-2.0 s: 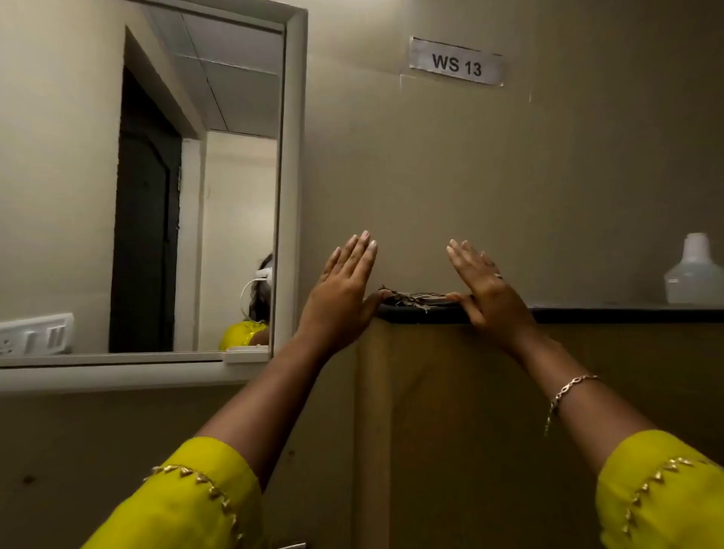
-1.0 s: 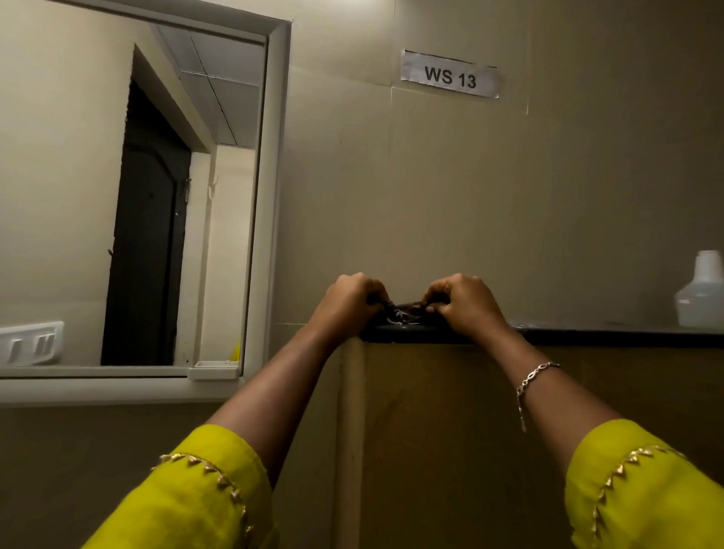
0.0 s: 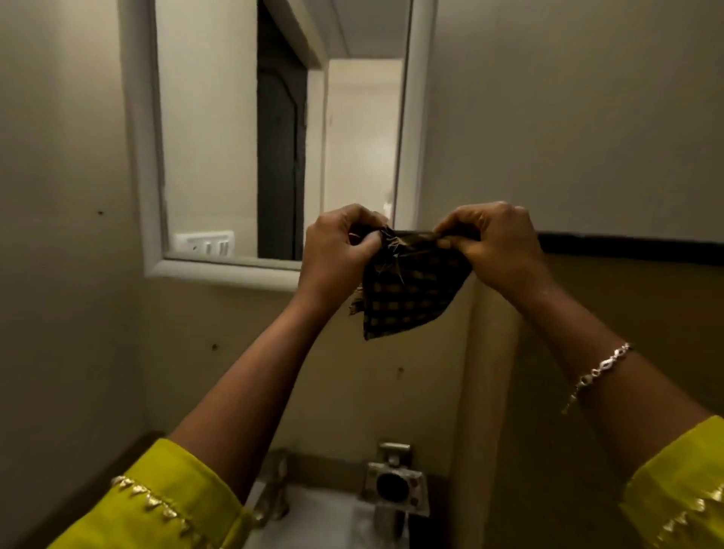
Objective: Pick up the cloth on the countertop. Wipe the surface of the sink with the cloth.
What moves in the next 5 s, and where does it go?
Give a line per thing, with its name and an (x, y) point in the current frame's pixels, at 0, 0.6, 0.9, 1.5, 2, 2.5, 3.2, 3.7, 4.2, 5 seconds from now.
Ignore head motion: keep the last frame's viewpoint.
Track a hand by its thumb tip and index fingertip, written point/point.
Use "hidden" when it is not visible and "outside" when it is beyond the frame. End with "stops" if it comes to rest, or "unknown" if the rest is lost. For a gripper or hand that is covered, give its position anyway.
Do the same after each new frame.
dark checkered cloth: (409, 282) (303, 486) outside outside (227, 518) (230, 502) (214, 497) (149, 502) (211, 503) (156, 510)
left hand: (378, 231)/(390, 228) (292, 436)/(300, 437) (239, 498)/(249, 498) outside/(104, 547) outside outside outside/(100, 544) outside/(97, 544) outside/(100, 547) outside
right hand: (439, 238)/(428, 230) (331, 472)/(325, 460) outside outside outside/(222, 516) (199, 506)/(229, 497) (191, 509)/(213, 486) (116, 516)/(133, 495) (187, 524)/(205, 493) (125, 527)/(144, 505)

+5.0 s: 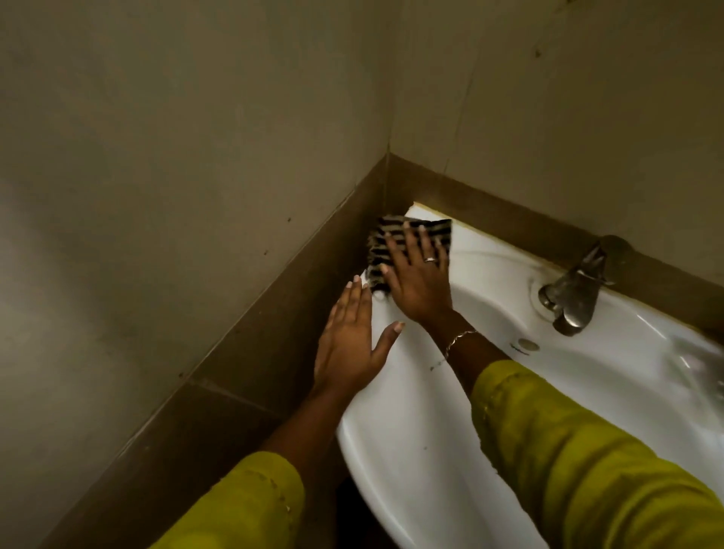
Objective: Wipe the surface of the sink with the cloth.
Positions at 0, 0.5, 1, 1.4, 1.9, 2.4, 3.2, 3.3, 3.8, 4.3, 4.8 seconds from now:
dark checkered cloth: (408, 251) (387, 266) (364, 298) (353, 356) (380, 450) (425, 520) outside outside outside (708, 538) (711, 488)
left hand: (400, 322)/(363, 278) (352, 299)/(339, 275) (328, 288)/(348, 288) (373, 324)/(350, 319) (393, 380)/(349, 320) (435, 441)/(397, 391) (461, 474)/(404, 406) (459, 472)/(404, 406) (454, 470)/(403, 412) (450, 464)/(401, 409) (447, 461)/(401, 416)
right hand: (384, 262)/(391, 239) (363, 256)/(384, 227) (339, 293)/(364, 261) (325, 369)/(349, 330) (342, 507)/(350, 444) outside/(414, 491) outside outside outside/(695, 547) (678, 542)/outside (678, 489)/outside

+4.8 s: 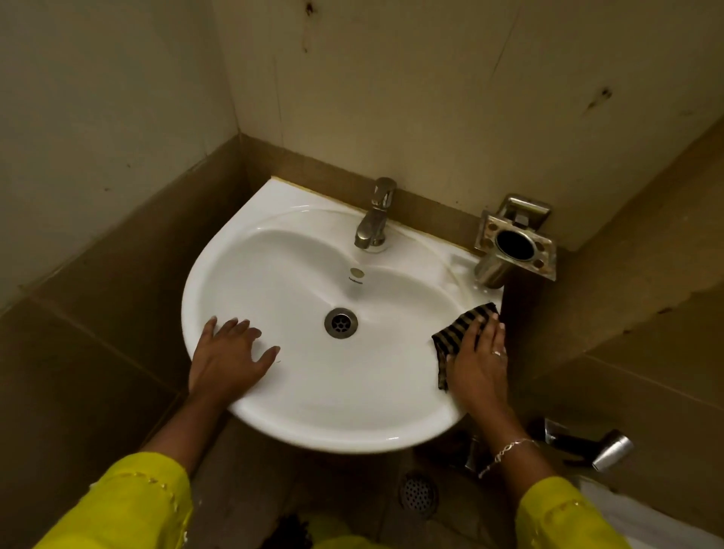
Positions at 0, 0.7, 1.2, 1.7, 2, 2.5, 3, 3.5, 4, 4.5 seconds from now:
dark checkered cloth: (465, 343) (454, 280) (428, 262) (389, 265) (351, 254) (318, 225) (235, 255) (221, 282) (259, 353) (287, 402)
left hand: (277, 348)/(255, 337) (277, 348)/(256, 342) (277, 347)/(258, 337) (271, 341)/(255, 329) (268, 336)/(249, 311) (262, 321)/(228, 291) (250, 312)/(212, 287) (234, 309)/(197, 291) (247, 320)/(235, 293) (277, 334)/(250, 312)
right hand: (448, 349)/(484, 315) (424, 278)/(459, 260) (395, 258)/(427, 241) (370, 288)/(379, 256) (341, 277)/(337, 241) (284, 236)/(310, 205) (209, 266)/(203, 235) (175, 292)/(202, 253) (214, 366)/(229, 338) (259, 418)/(253, 372)

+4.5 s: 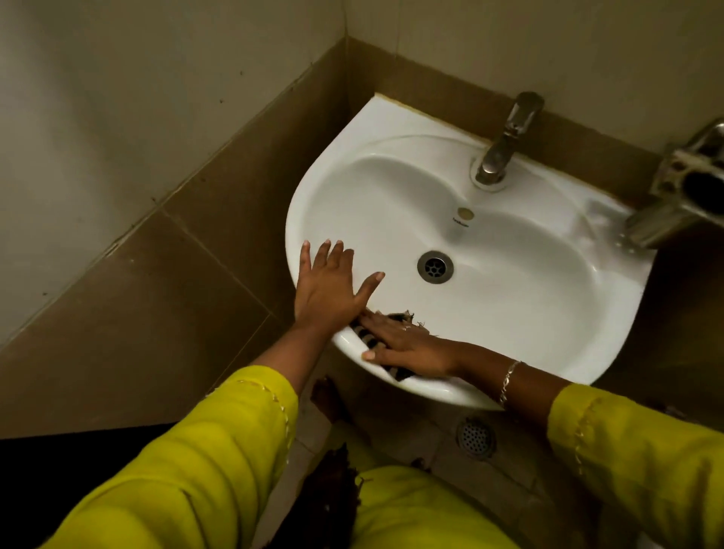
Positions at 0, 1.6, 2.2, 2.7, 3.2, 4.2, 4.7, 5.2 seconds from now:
dark checkered cloth: (386, 342) (492, 223) (497, 339) (359, 296) (366, 175) (383, 310) (528, 328) (498, 218)
left hand: (381, 273)/(349, 246) (358, 264)/(343, 263) (353, 255)/(347, 246) (349, 251)/(344, 232) (352, 250)/(342, 230) (359, 255)/(347, 235) (370, 267)/(342, 246) (374, 271)/(340, 253)
right hand: (359, 353)/(352, 308) (504, 242)/(468, 226) (484, 359)/(461, 336) (333, 303)/(318, 284) (349, 206)/(345, 169) (348, 320)/(345, 284) (502, 351)/(483, 325) (512, 241)/(473, 226)

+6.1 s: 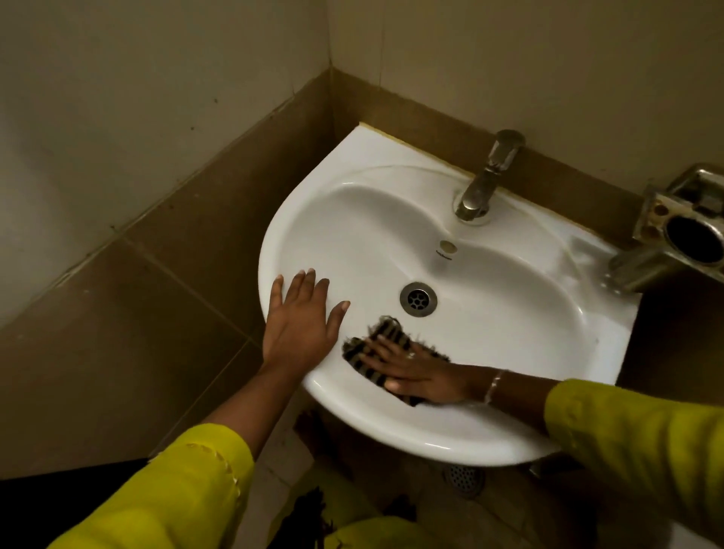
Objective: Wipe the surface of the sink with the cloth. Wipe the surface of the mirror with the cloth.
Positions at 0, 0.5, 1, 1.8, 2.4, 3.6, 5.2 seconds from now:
dark checkered cloth: (393, 358) (357, 234) (379, 308) (458, 345) (421, 290) (468, 308) hidden
left hand: (344, 299)/(321, 279) (340, 299)/(319, 289) (337, 300)/(318, 293) (334, 302)/(317, 296) stops
right hand: (382, 386)/(366, 347) (353, 260)/(345, 237) (349, 322)/(356, 290) (437, 351)/(428, 325) (420, 289)/(416, 262) (438, 327)/(431, 302) unknown

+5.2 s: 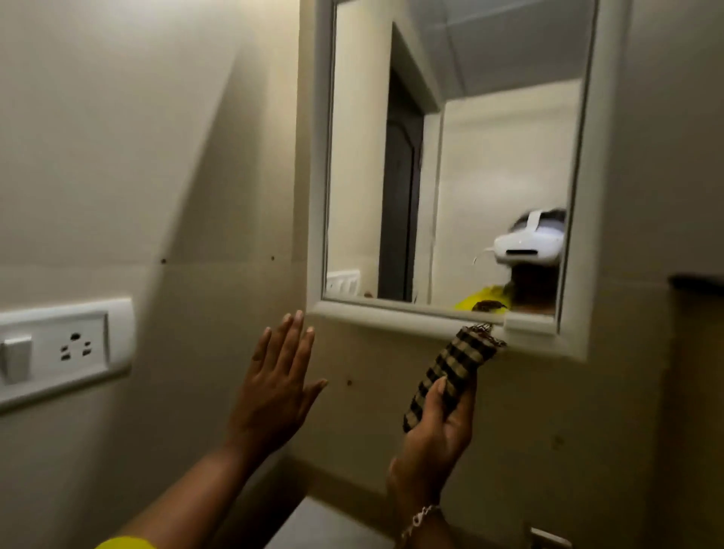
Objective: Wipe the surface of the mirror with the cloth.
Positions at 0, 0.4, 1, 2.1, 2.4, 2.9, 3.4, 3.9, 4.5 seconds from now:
dark checkered cloth: hidden (553, 146) outside outside outside outside outside (416, 31) (365, 42)

